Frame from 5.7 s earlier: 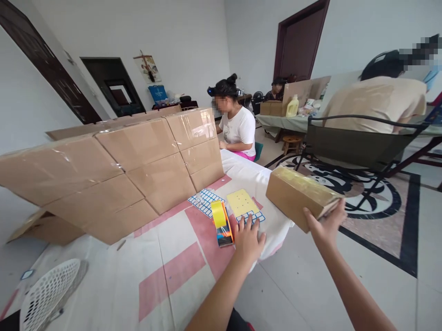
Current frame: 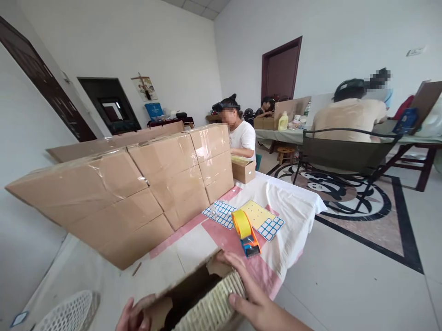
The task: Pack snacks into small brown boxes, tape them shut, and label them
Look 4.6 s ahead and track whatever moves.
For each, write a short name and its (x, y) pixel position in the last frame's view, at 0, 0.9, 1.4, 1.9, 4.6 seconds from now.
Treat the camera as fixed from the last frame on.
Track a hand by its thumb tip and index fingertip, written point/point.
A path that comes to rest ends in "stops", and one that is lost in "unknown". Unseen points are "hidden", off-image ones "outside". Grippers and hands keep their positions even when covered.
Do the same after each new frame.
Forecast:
small brown box with yellowish tape: (197, 302) (196, 297) (195, 294) (189, 314) (189, 314)
orange dispenser with yellow tape: (245, 233) (245, 231) (238, 232) (259, 273) (243, 239)
right hand: (229, 298)/(223, 257) (252, 233)/(254, 223) (233, 231)/(236, 230) (284, 287)/(262, 274) (259, 264)/(256, 267)

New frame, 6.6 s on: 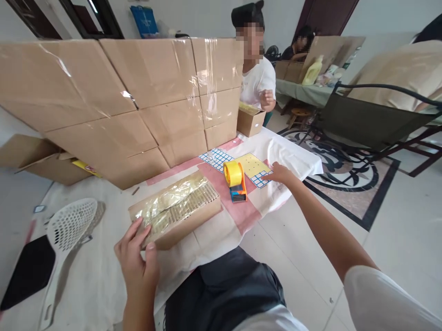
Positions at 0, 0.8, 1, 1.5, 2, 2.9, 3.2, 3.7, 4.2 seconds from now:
partly used yellow label sheet: (255, 169) (272, 161) (254, 172) (266, 184) (260, 169) (254, 169) stops
small blue-edged label: hidden hidden hidden hidden (232, 197) (248, 211) (243, 210) (222, 218) (212, 225)
right hand: (262, 177)/(270, 169) (273, 173)/(269, 169) (263, 196)/(250, 196) (256, 210)/(244, 219) (269, 172)/(271, 171) (238, 218)/(237, 215) (237, 206)/(235, 211) (214, 217)/(213, 219) (200, 224)/(203, 220)

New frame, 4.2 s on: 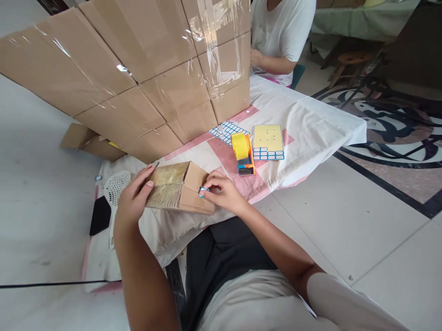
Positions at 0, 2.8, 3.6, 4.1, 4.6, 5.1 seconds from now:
small brown box with yellowish tape: (178, 188) (301, 95) (260, 81) stops
small blue-edged label: (202, 192) hidden (262, 89) stops
small plain brown box: (91, 143) (91, 143) (83, 137) (88, 130) (82, 136) (52, 151)
yellow snack carton: (114, 145) (114, 145) (114, 145) (112, 145) (109, 144) (88, 150)
left hand: (152, 180)/(153, 169) (186, 189)/(182, 174) (85, 152)/(71, 142) (108, 145)/(106, 146) (111, 154)/(109, 154) (70, 171)/(81, 163)
right hand: (198, 193)/(203, 190) (294, 112)/(340, 87) (106, 174)/(105, 156) (114, 147)/(119, 141) (115, 148)/(122, 145) (96, 154)/(99, 152)

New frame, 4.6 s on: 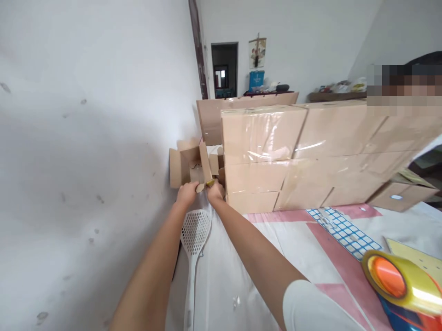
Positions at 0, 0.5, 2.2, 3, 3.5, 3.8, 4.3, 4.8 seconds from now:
small plain brown box: (192, 166) (187, 185) (287, 286) (312, 290) (307, 283) (317, 288) (318, 289) (322, 279)
yellow snack carton: (210, 184) (210, 193) outside (288, 268) (285, 270) (307, 274) stops
left hand: (204, 191)/(200, 189) (184, 206)/(193, 199) (244, 260)/(245, 260) (249, 267)/(249, 268) (248, 269)/(248, 266) (251, 273)/(223, 246) (268, 304)/(266, 267) (274, 308)/(265, 266)
right hand: (208, 186)/(213, 185) (209, 197)/(208, 195) outside (308, 273)/(290, 260) (297, 280)/(283, 263) (359, 252)/(343, 229) (393, 295)/(342, 264) (382, 299)/(345, 254)

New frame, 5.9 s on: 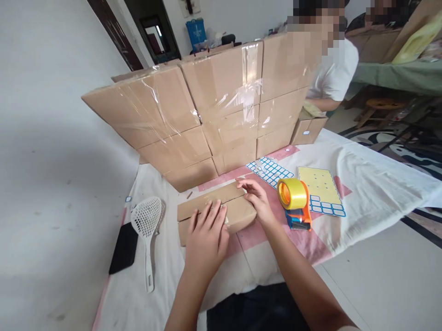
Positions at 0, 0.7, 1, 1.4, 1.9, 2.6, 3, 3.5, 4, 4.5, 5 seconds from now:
orange dispenser with yellow tape: (295, 201) (295, 201) (295, 201) (295, 201) (295, 201) (295, 201) (295, 201) (295, 201) (295, 201) (295, 201) (285, 202)
small plain brown box: (215, 211) (219, 218) (217, 216) (217, 218) (217, 219) (219, 220) (219, 222) (218, 223) (223, 222) (219, 220) (217, 217)
left hand: (220, 229)/(226, 209) (224, 226)/(228, 209) (223, 227)/(228, 210) (222, 227)/(227, 210) (220, 226)/(230, 209) (228, 233)/(219, 223) (238, 234)/(225, 230) (249, 245)/(241, 231) (214, 233)/(211, 210) (218, 231)/(216, 211) (230, 224)/(223, 208)
right hand: (244, 197)/(240, 188) (247, 201)/(241, 191) (247, 201)/(242, 192) (247, 201)/(243, 193) (247, 200)/(243, 192) (246, 198)/(242, 196) (246, 196)/(243, 200) (246, 197)/(243, 201) (248, 199)/(243, 202) (274, 208)/(268, 199) (274, 199)/(280, 194)

